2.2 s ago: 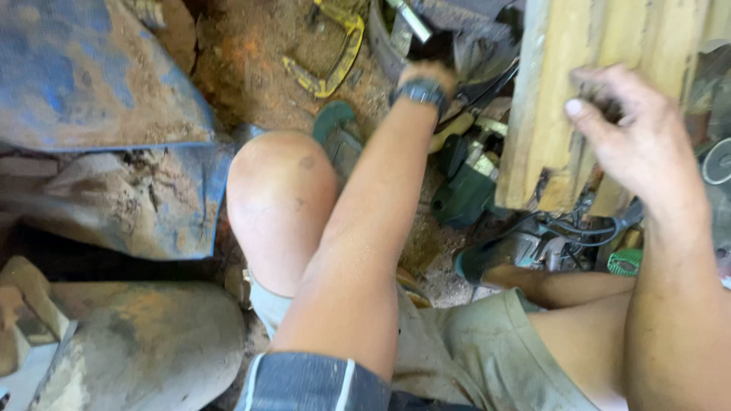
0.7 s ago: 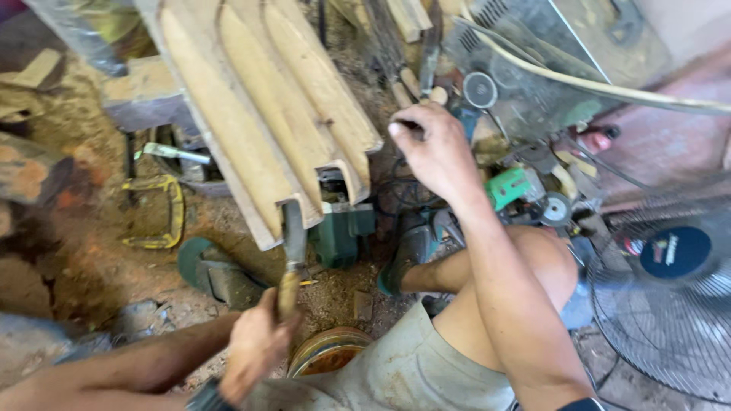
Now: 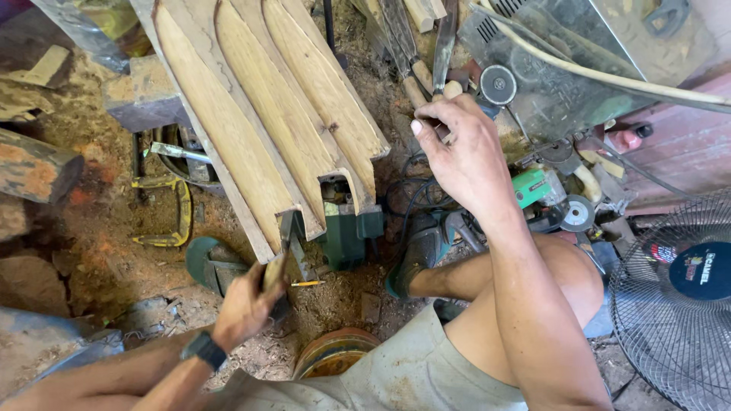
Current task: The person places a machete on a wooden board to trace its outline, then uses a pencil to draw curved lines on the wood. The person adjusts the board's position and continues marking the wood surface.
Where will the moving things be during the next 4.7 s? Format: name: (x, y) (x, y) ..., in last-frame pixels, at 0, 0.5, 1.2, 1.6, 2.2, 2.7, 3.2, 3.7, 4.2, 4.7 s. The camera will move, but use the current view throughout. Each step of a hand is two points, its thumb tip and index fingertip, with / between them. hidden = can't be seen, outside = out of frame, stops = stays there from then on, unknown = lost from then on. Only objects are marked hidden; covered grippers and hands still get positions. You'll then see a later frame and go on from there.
wooden board with three blade-shaped recesses: (260, 103) (256, 95) (256, 95) (257, 103) (267, 103) (277, 104) (281, 98) stops
long polished machete with pale curved handle: (442, 57) (442, 57) (442, 57) (438, 45) outside outside (226, 170) (223, 199) (214, 172) (201, 156)
machete with yellowish curved handle: (280, 257) (264, 245) (242, 228) stops
left hand: (280, 279)/(274, 277) (275, 224)/(272, 214) (172, 102)/(146, 103) (217, 127)/(178, 105) (232, 118)/(194, 100) (212, 102)/(184, 78) (199, 94)/(213, 102) stops
right hand: (417, 128)/(421, 110) (396, 135)/(403, 120) (434, 126)/(454, 109) (434, 133)/(455, 114) (470, 72)/(474, 69) (431, 128)/(436, 131) (311, 266)/(314, 266) (304, 274)/(307, 279) (303, 248)/(298, 261) (311, 254)/(292, 271)

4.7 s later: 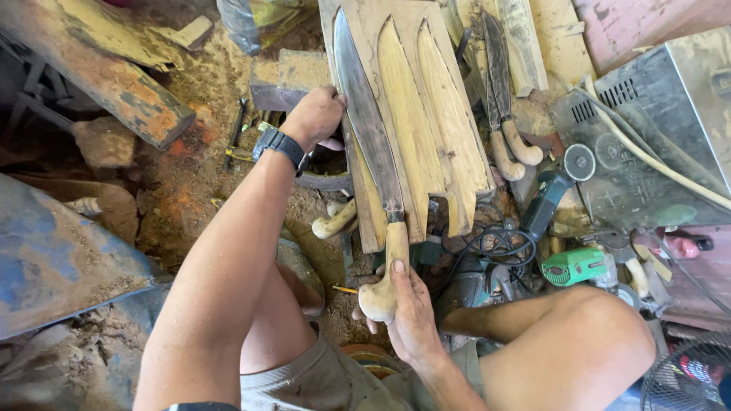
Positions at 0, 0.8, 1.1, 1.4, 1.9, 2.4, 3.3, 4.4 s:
wooden board with three blade-shaped recesses: (402, 116) (400, 121) (396, 117) (390, 117) (393, 123) (387, 127) stops
long polished machete with pale curved handle: (378, 158) (374, 163) (370, 162) (362, 167) (365, 168) (362, 166) (365, 163) (375, 164)
left hand: (344, 95)/(345, 103) (369, 96)/(348, 85) (367, 93)/(341, 76) (354, 90)/(316, 62) (357, 89)/(321, 67) (355, 84)/(336, 42) (361, 85)/(350, 59) (384, 118)/(370, 73)
right hand: (402, 264)/(377, 273) (395, 269)/(370, 282) (512, 228)/(515, 248) (479, 143)/(484, 138) (449, 163)/(455, 121) (449, 165)/(454, 124) (448, 161)/(455, 124) (451, 162)/(452, 131)

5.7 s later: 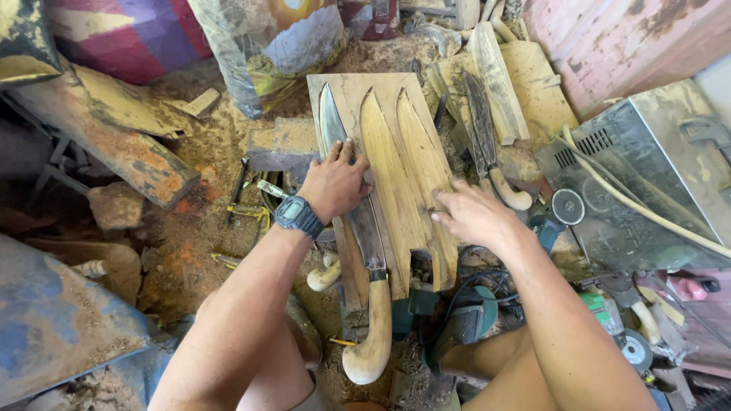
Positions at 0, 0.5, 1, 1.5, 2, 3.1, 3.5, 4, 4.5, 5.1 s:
long polished machete with pale curved handle: (364, 228) (362, 227) (363, 225) (360, 225) (361, 222) (365, 223) (376, 271) (366, 238) (366, 221) (364, 220)
left hand: (368, 190)/(363, 159) (364, 193)/(356, 159) (362, 170)/(347, 139) (359, 163)/(344, 132) (357, 159)/(343, 129) (334, 135)/(321, 136) (333, 131)/(321, 130) (331, 132)/(322, 133) (334, 132)/(321, 132) (327, 129)/(320, 130)
right hand: (435, 216)/(437, 191) (436, 219)/(440, 192) (437, 226)/(439, 198) (433, 240)/(435, 211) (432, 236)/(432, 206) (384, 331)/(381, 319) outside/(398, 384) (387, 347)/(380, 334) (399, 334)/(373, 325) (388, 337)/(364, 338)

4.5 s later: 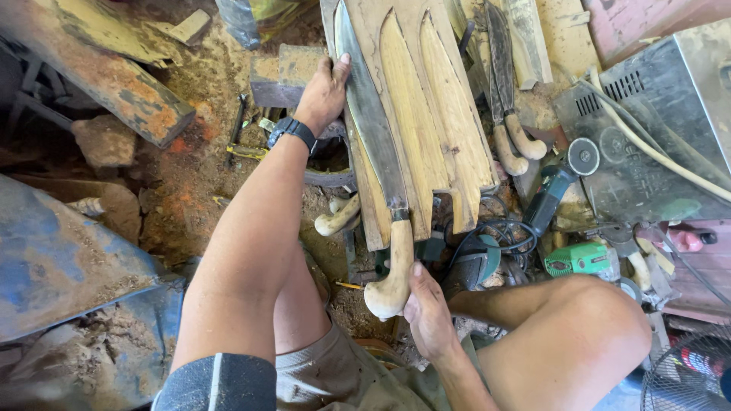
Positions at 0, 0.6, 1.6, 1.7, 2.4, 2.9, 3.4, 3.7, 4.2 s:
wooden board with three blade-shaped recesses: (407, 116) (407, 113) (412, 97) (412, 108) (402, 111) (404, 115) (392, 115) stops
long polished machete with pale curved handle: (382, 154) (379, 153) (370, 163) (370, 166) (374, 154) (377, 158) (450, 114) (593, 57) (477, 139)
left hand: (346, 54)/(329, 57) (337, 52)/(327, 56) (355, 74)/(345, 48) (356, 81)/(345, 53) (356, 70)/(328, 37) (357, 63)/(332, 31) (342, 49)/(317, 39) (346, 50)/(322, 40) (343, 57)/(315, 45)
right hand: (417, 265)/(389, 257) (406, 267)/(380, 269) (405, 169)/(412, 144) (412, 172)/(417, 151) (393, 274)/(417, 280) (389, 258)/(391, 270) (480, 216)/(466, 204) (555, 176)/(570, 134) (486, 178)/(490, 156)

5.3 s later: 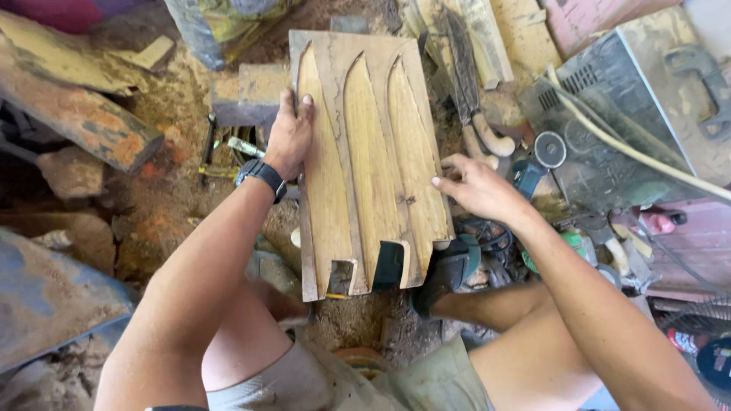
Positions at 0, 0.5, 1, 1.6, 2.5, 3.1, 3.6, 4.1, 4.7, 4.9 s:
wooden board with three blade-shaped recesses: (368, 162) (370, 185) (379, 186) (384, 188) (378, 170) (374, 184) (378, 166) (379, 162) (386, 169) (387, 170)
short yellow pencil: (337, 297) (337, 297) (337, 297) hidden hidden (407, 120) (370, 141) (370, 171) (416, 132) (431, 129)
left hand: (309, 97)/(293, 89) (308, 120)/(307, 119) (289, 210)/(285, 218) (357, 268)/(357, 255) (406, 303)/(424, 288) (342, 118)/(349, 98) (311, 137)/(320, 148) (318, 138)/(327, 148) (330, 126)/(314, 122) (325, 120)/(311, 118)
right hand: (437, 177)/(446, 165) (431, 179)/(440, 164) (440, 180)/(448, 161) (440, 181)/(447, 161) (429, 185)/(419, 165) (414, 139)/(407, 120) (367, 150)/(369, 151) (335, 183)/(336, 171) (404, 137)/(401, 121) (415, 136)/(408, 124)

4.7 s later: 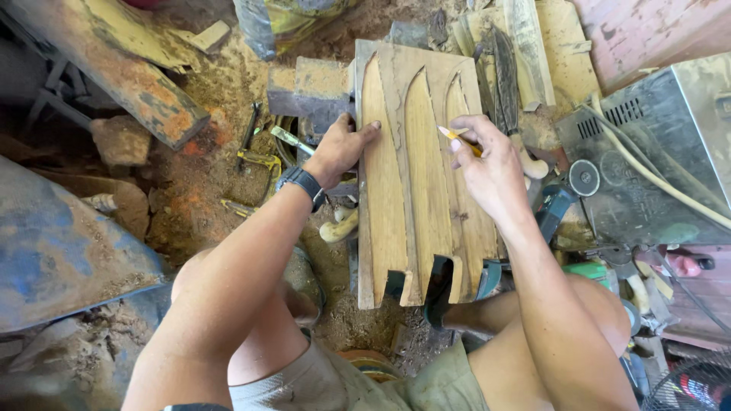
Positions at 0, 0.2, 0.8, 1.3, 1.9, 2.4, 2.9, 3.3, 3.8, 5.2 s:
wooden board with three blade-shaped recesses: (425, 174) (424, 175) (435, 232) (417, 275) (411, 274) (404, 273) (406, 274) stops
short yellow pencil: (459, 140) (476, 138) (499, 139) (463, 164) (452, 177) (444, 176) (444, 171) (445, 172) (446, 174) (431, 214)
left hand: (376, 124)/(358, 117) (371, 117)/(356, 113) (377, 184)/(359, 178) (365, 247)/(345, 233) (401, 135)/(366, 161) (400, 139)/(363, 170) (403, 145)/(364, 165) stops
right hand: (455, 145)/(454, 127) (466, 145)/(460, 132) (485, 125)/(473, 124) (455, 149)/(449, 152) (446, 160)/(440, 169) (435, 161)/(434, 165) (439, 159)/(436, 163) (438, 158)/(437, 164) (438, 159)/(437, 164) (419, 199)/(420, 205)

